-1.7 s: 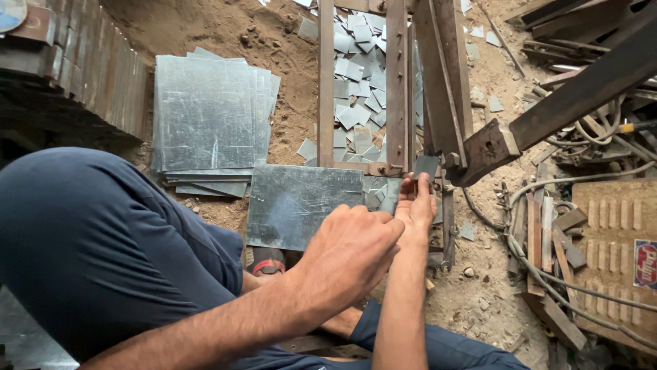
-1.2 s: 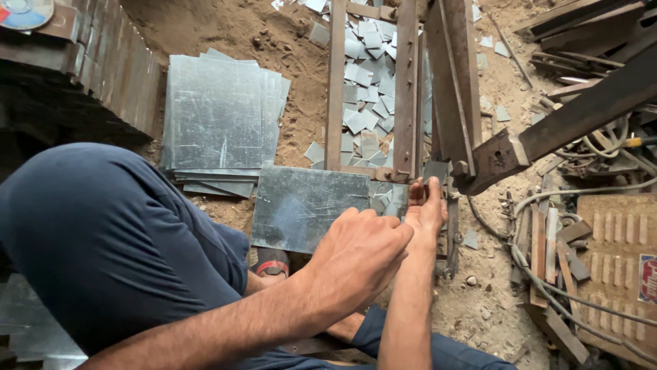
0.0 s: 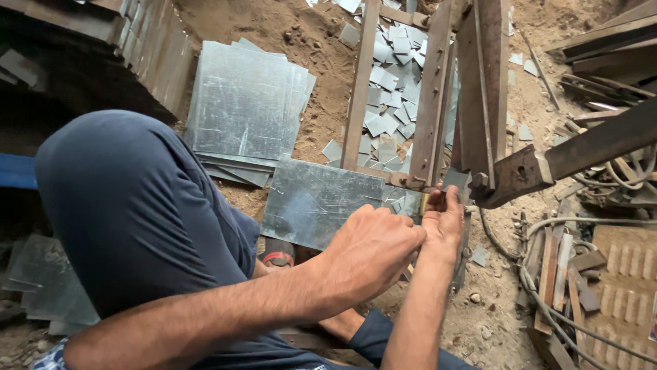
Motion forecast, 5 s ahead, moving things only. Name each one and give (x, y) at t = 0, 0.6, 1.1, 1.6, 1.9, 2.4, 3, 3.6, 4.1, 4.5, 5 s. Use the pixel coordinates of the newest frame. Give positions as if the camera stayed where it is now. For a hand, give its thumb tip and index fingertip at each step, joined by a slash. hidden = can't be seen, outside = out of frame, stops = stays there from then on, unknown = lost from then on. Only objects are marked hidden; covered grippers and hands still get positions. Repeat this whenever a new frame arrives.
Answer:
small square metal piece: (456, 182) (456, 195) (454, 221) (454, 224) (461, 237) (544, 234) (542, 205) (552, 228) (535, 223) (522, 213) (524, 211)
left hand: (406, 255)/(406, 247) (407, 253)/(403, 249) (403, 265)/(401, 256) (405, 262)/(400, 255) (407, 260)/(400, 254) (410, 267)/(406, 254) stops
right hand: (454, 188)/(452, 190) (456, 202)/(454, 205) (451, 228)/(457, 226) (459, 228)/(458, 231) (490, 251)/(482, 241) (536, 227)/(555, 230) (536, 199)/(551, 204) (554, 232)/(557, 230) (531, 229)/(537, 236) (519, 214)/(525, 228) (524, 209)/(527, 229)

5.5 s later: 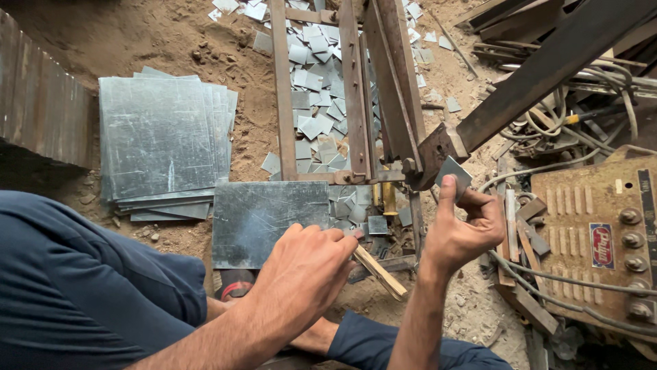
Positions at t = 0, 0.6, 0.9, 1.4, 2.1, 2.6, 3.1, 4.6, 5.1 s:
small square metal piece: (453, 178) (437, 178) (428, 195) (439, 183) (440, 176) (412, 232) (444, 260) hidden hidden
left hand: (353, 266)/(347, 249) (349, 264)/(345, 250) (351, 266)/(343, 255) (348, 263)/(352, 241) (343, 262)/(349, 244) (331, 277)/(326, 261) (323, 280)/(316, 261) (345, 244)/(333, 227) (347, 246)/(333, 230)
right hand: (451, 178)/(456, 194) (437, 183)/(442, 193) (432, 196)/(438, 203) (441, 186)/(448, 193) (440, 176)/(448, 186) (415, 234)/(423, 238) (443, 259)/(445, 260) (281, 307)/(278, 298) (285, 295)/(278, 279)

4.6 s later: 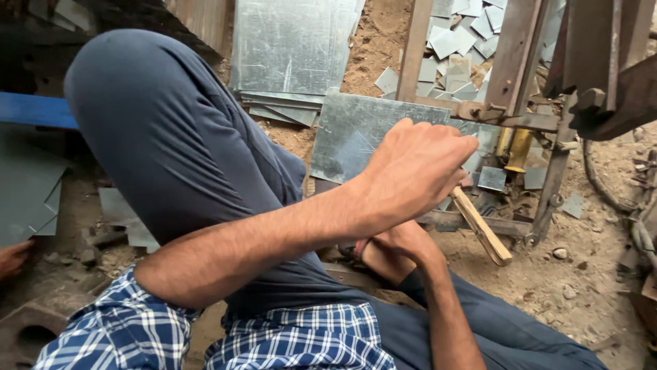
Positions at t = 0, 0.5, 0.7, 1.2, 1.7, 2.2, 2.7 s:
small square metal piece: hidden hidden hidden hidden hidden (405, 222) (416, 201)
left hand: (468, 179)/(459, 155) (471, 181)/(458, 160) (470, 181)/(457, 160) (472, 181)/(456, 159) (470, 181)/(458, 158) (467, 177)/(451, 164) (441, 160)/(436, 150)
right hand: (368, 229)/(366, 221) (372, 221)/(368, 204) (370, 219)/(366, 202) (367, 219)/(362, 205) (365, 236)/(357, 227) (418, 213)/(419, 204) (423, 211)/(428, 191)

